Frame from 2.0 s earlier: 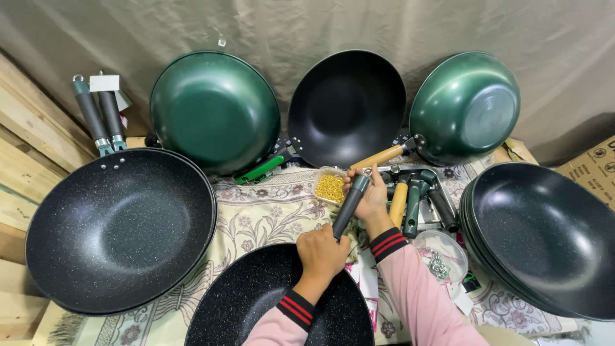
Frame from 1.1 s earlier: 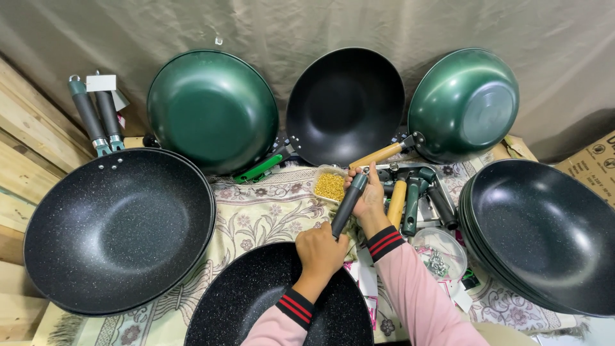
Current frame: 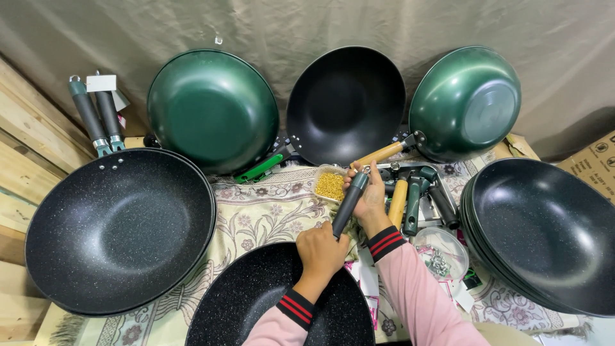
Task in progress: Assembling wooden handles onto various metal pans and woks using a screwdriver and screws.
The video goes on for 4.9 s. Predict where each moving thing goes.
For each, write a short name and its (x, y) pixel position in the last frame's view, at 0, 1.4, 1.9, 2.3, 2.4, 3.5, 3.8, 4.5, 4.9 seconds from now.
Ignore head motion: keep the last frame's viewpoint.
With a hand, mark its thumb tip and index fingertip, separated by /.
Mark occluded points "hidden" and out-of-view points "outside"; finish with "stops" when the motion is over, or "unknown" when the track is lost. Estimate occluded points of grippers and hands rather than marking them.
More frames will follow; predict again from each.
black speckled wok with grey handle: (277, 304) (278, 303) (279, 301) (279, 285) (279, 281) (290, 271) stops
left hand: (340, 234)/(331, 239) (341, 235)/(331, 239) (342, 235)/(331, 238) (340, 224)/(331, 230) (341, 222)/(332, 227) (328, 184)/(330, 174) (341, 181)/(341, 175) (335, 190)/(343, 199) (347, 203)/(348, 206)
right hand: (375, 159)/(355, 165) (374, 159)/(358, 169) (371, 158)/(357, 169) (359, 162)/(372, 150) (367, 161)/(380, 140) (337, 175)/(337, 178) (339, 163)/(340, 164) (366, 165)/(363, 171) (370, 182)/(363, 185)

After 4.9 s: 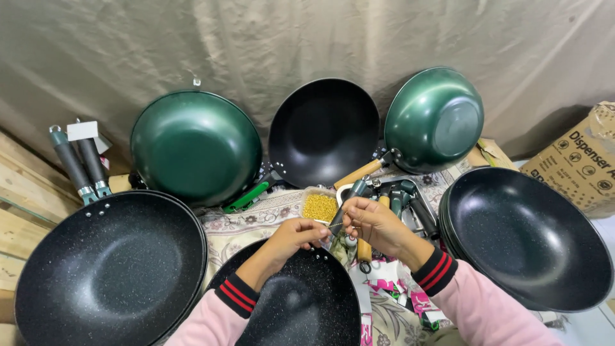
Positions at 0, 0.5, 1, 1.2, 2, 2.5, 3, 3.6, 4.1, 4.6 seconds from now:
thin gold string: (336, 225) (340, 233) (365, 258) hidden hidden hidden (336, 276) (330, 272) (324, 269) (329, 255)
small white paper tag: hidden hidden hidden hidden (359, 285) (368, 275) (345, 258) (331, 264) (321, 249) (306, 239)
left hand: (328, 231)/(329, 232) (337, 233)/(333, 231) (358, 264)/(354, 266) (372, 273)/(368, 274) (371, 286)/(368, 287) (362, 267)/(360, 267) (330, 288)/(329, 289) (328, 275)/(330, 272) (318, 262)/(318, 263) (305, 254)/(305, 251)
right hand: (348, 207)/(342, 211) (343, 240)/(338, 230) (371, 265)/(376, 263) (370, 271)/(372, 269) (376, 276)/(376, 282) (379, 293)/(386, 277) (343, 265)/(339, 257) (338, 256)/(330, 267) (329, 281)/(330, 283) (344, 261)/(345, 265)

